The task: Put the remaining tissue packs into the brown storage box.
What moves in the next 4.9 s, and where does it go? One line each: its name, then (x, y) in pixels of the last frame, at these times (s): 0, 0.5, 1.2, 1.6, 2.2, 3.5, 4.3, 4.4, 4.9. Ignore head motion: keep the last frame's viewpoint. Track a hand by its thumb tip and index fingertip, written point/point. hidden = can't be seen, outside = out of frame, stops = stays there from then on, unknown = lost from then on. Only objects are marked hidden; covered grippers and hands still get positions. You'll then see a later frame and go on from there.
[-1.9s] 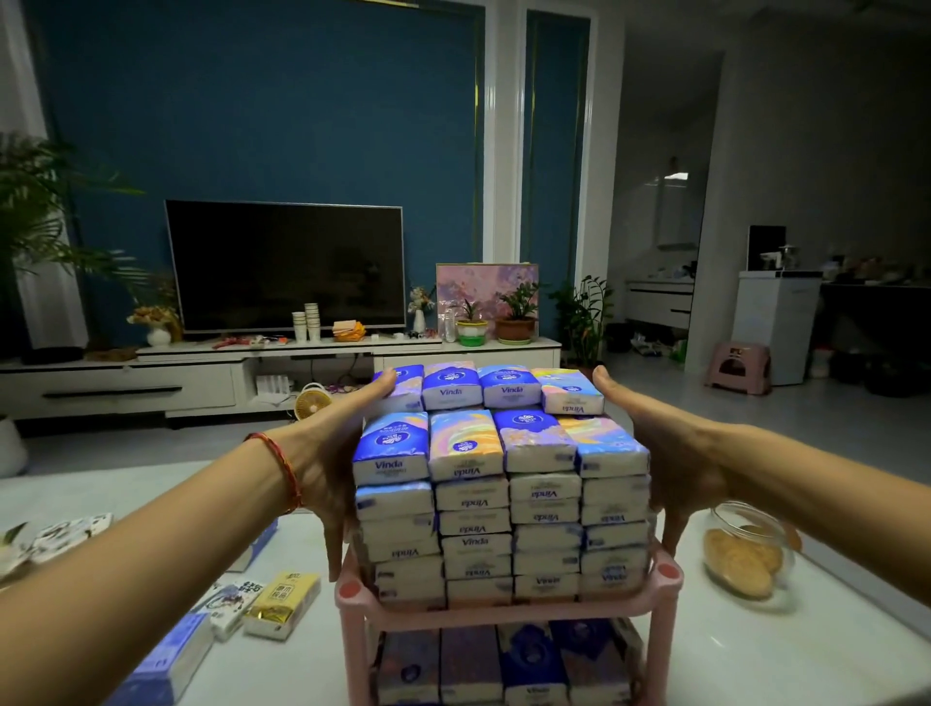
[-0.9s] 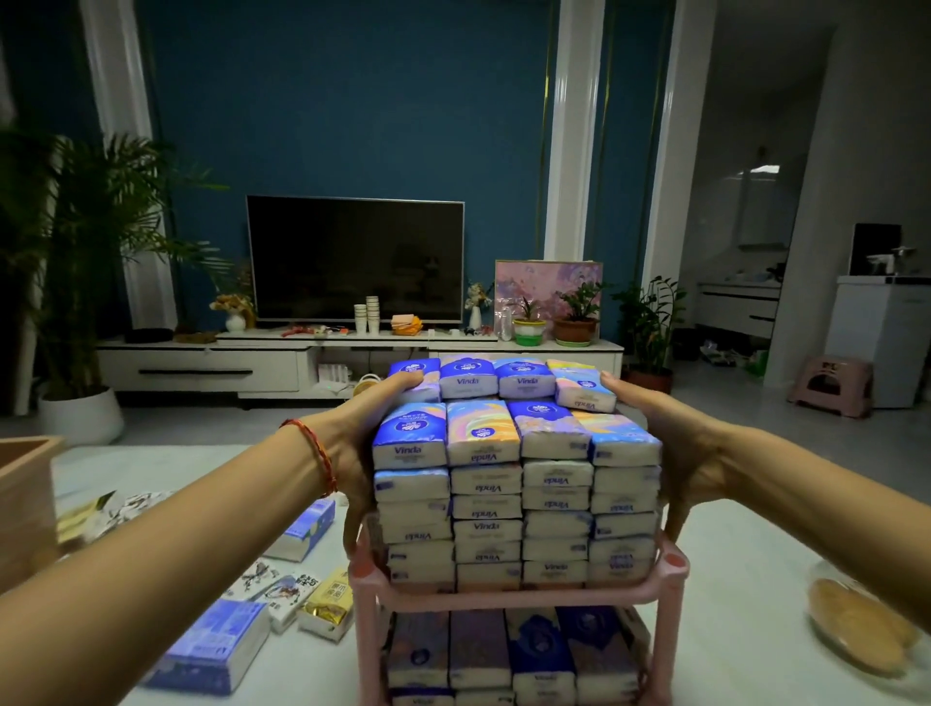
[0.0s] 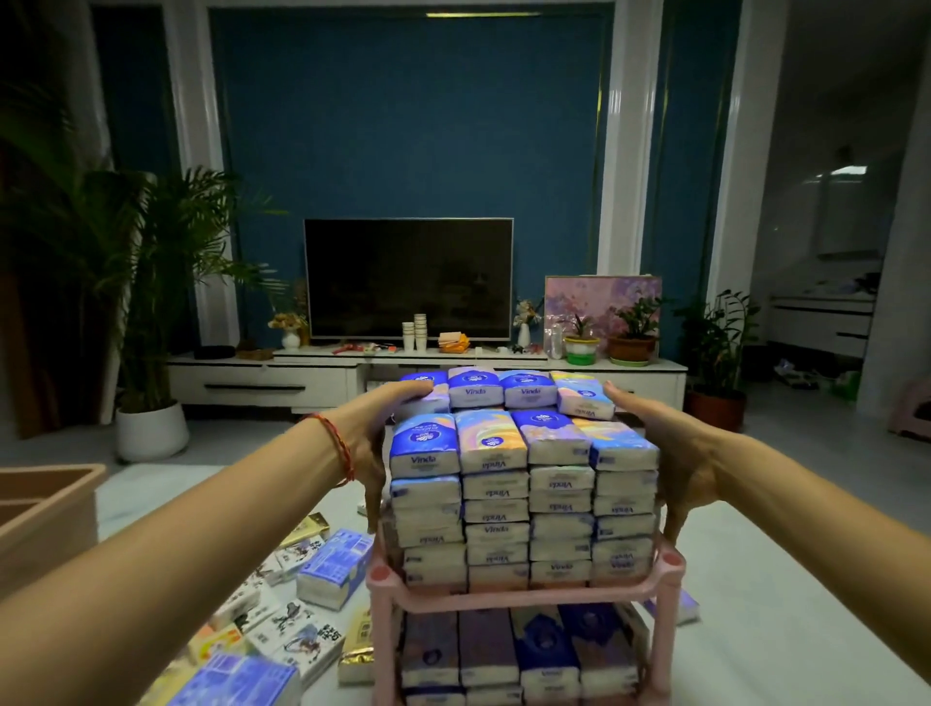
pink rack stacked with tissue packs: (524, 542) (506, 551) stops
blue and lavender tissue pack: hidden hidden (623, 558) (668, 605) outside outside outside outside outside
lavender floral tissue pack: (681, 607) (681, 607) (762, 651) (799, 671) outside outside outside stops
left hand: (441, 388)/(420, 435) (589, 474)/(598, 503) outside outside outside outside outside outside outside
right hand: (598, 386)/(590, 455) (702, 479)/(702, 519) (602, 579)/(591, 544) (689, 627)/(659, 591) outside outside unknown

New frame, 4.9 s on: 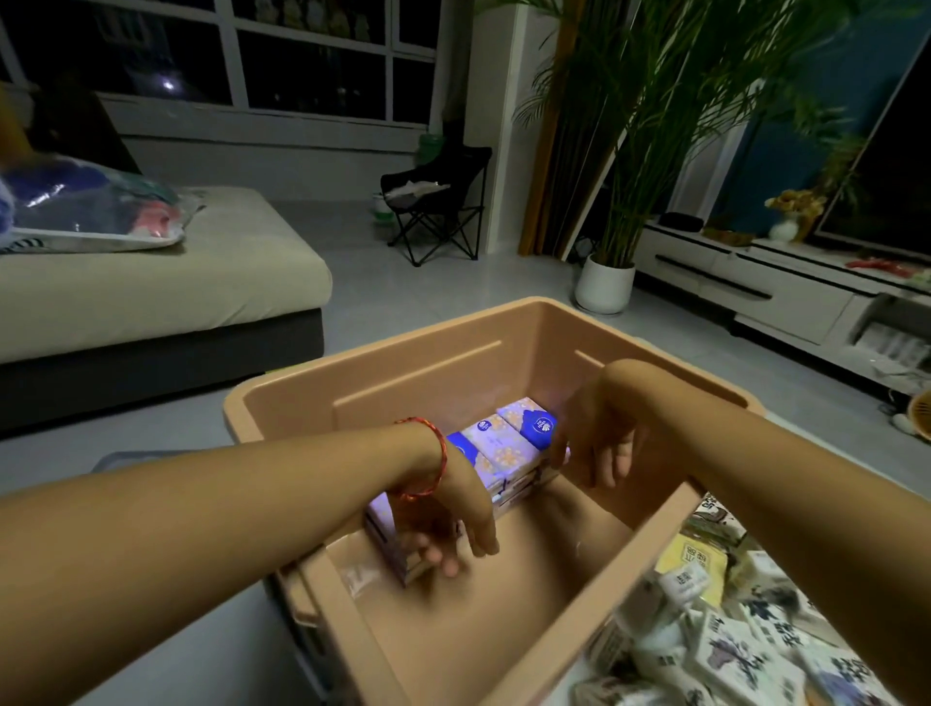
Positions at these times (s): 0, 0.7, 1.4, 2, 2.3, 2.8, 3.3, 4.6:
yellow and gold tissue pack: hidden hidden outside outside outside outside outside (413, 520)
yellow and gold tissue pack: hidden hidden outside outside outside outside outside (566, 348)
left hand: (486, 539)/(467, 558) (487, 542)/(440, 550) outside outside outside outside outside (440, 508)/(422, 531)
right hand: (567, 465)/(563, 469) (554, 470)/(556, 472) outside outside outside outside outside (530, 411)/(566, 187)

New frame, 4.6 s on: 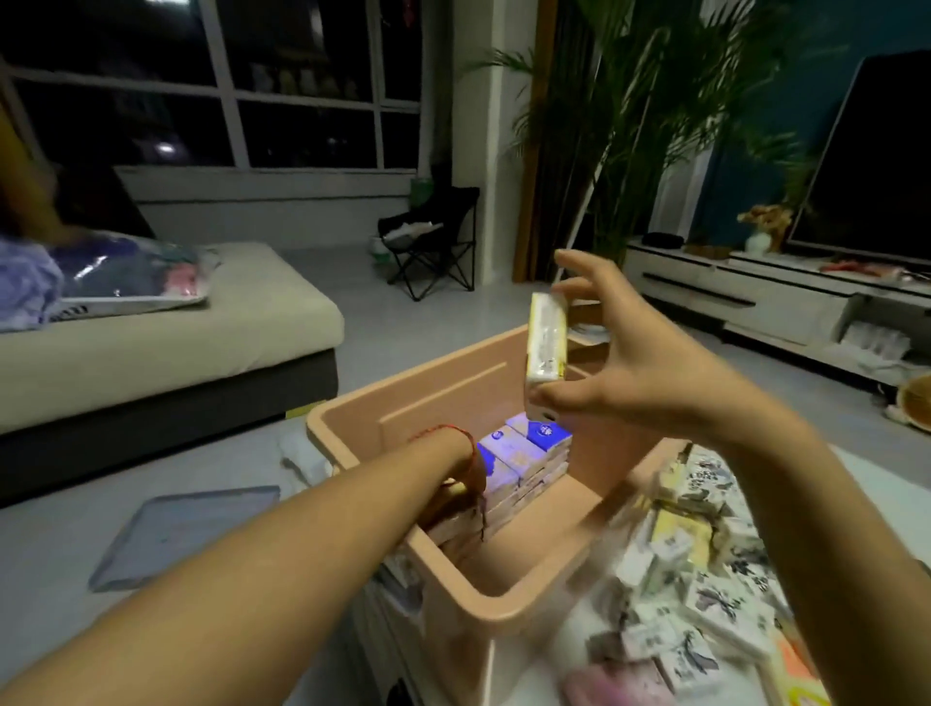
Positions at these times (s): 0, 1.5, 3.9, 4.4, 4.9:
yellow and gold tissue pack: (547, 354) hidden (536, 414) stops
left hand: (468, 491)/(457, 506) (433, 441)/(425, 437) (437, 469)/(430, 490) (445, 456)/(442, 470) (444, 468)/(432, 493)
right hand: (529, 398)/(539, 251) (470, 505)/(452, 480) (537, 392)/(545, 397) (555, 497)/(527, 501) (520, 512)/(498, 518)

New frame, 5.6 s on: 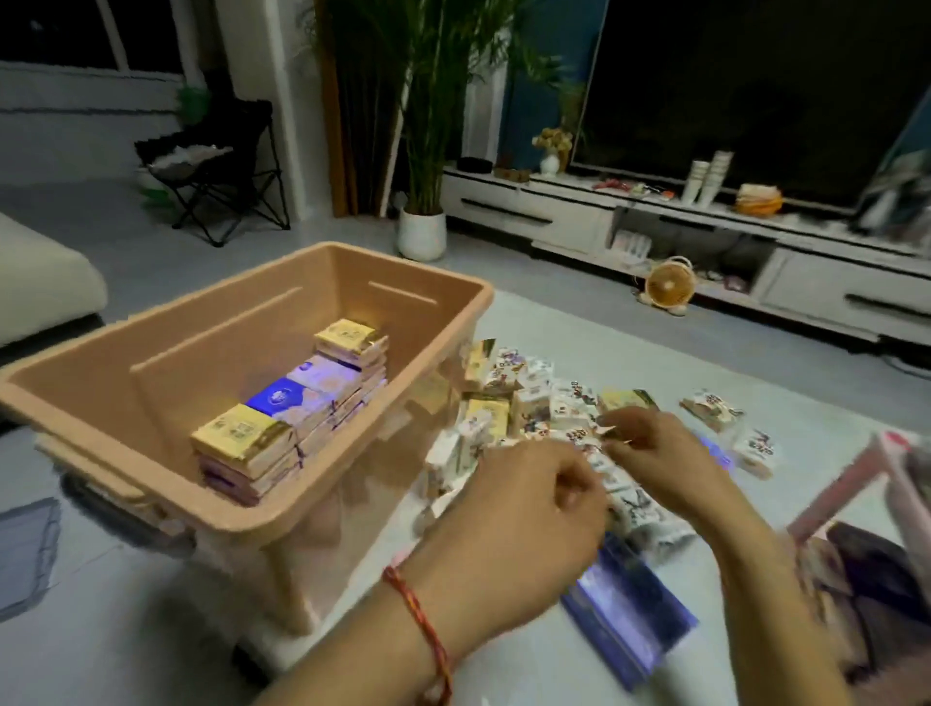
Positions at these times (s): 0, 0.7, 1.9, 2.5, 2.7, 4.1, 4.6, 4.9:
yellow and gold tissue pack: (628, 400) (630, 411) (317, 341) (318, 351) (326, 365) stops
yellow and gold tissue pack: (487, 415) (487, 415) (487, 415) (487, 415) (487, 415) hidden hidden (511, 414)
left hand: (603, 474)/(609, 487) (576, 514)/(598, 511) (298, 366)/(296, 367) (288, 395)/(290, 402) (288, 395)/(291, 401) (532, 313)/(556, 322) (526, 425)/(529, 410) (521, 419)/(489, 409)
right hand: (605, 445)/(590, 424) (619, 414)/(645, 409) (327, 365)/(329, 330) (335, 363)/(298, 340) (347, 375)/(302, 347) (558, 373)/(540, 367) (584, 489)/(572, 464) (583, 405)/(568, 393)

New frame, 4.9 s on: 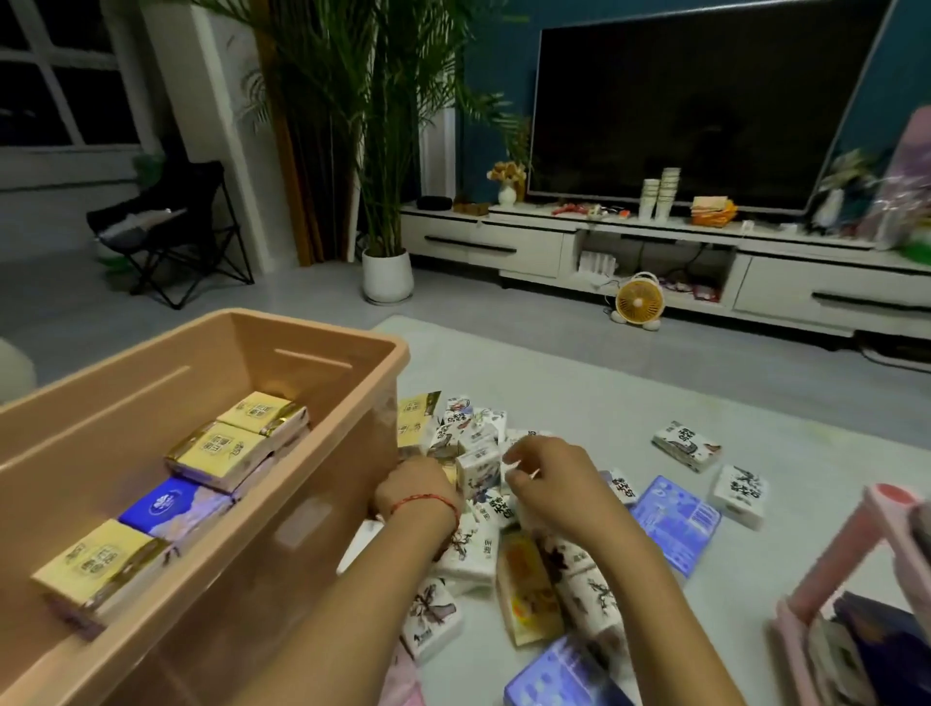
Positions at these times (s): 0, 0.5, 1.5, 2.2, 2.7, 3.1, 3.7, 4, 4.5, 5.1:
yellow and gold tissue pack: (445, 475) (363, 500) (74, 591) (89, 568) (99, 553) (104, 550) (82, 557) (71, 560) stops
yellow and gold tissue pack: (415, 421) (410, 412) (96, 482) (131, 489) (152, 494) stops
left hand: (454, 481)/(419, 472) (441, 466)/(421, 449) (95, 506)/(86, 513) unknown
right hand: (513, 461)/(498, 447) (404, 443)/(422, 429) (117, 494)/(171, 463) unknown

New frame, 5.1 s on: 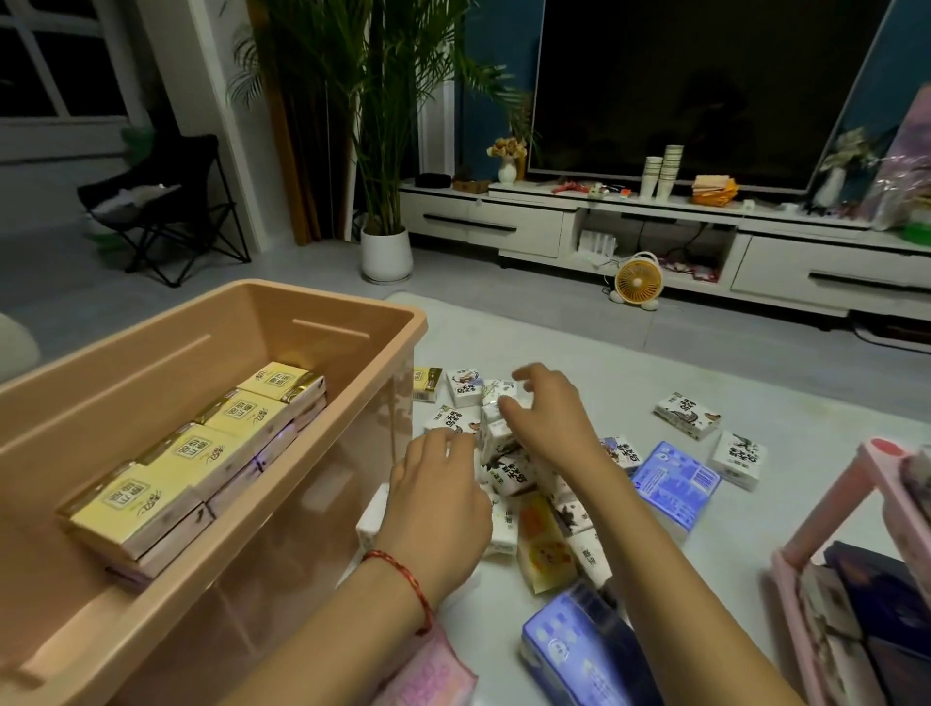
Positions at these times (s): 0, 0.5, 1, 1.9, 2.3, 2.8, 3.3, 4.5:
white illustrated tissue pack: (500, 434) (500, 409) (233, 352) (250, 357) (243, 359) (254, 365) (265, 373) (265, 373)
white illustrated tissue pack: (452, 424) (443, 426) (265, 357) (257, 388) (248, 385) (217, 393) stops
white illustrated tissue pack: hidden hidden hidden hidden hidden (341, 505) (437, 516) (183, 447)
white illustrated tissue pack: (500, 524) (500, 524) (500, 524) (500, 524) (500, 524) (500, 524) (473, 512) (426, 329)
left hand: (474, 463)/(483, 415) (462, 465)/(472, 423) (297, 304)/(328, 318) (226, 393)/(229, 387) (230, 394)/(236, 392) (280, 304)/(296, 323) (416, 534)/(446, 519) (150, 446)/(134, 469)
right hand: (500, 391)/(511, 365) (493, 415)/(503, 378) (287, 363)/(257, 285) (287, 366)/(282, 355) (275, 384)/(278, 366) (405, 296)/(369, 293) (469, 533)/(477, 493) (413, 350)/(423, 307)

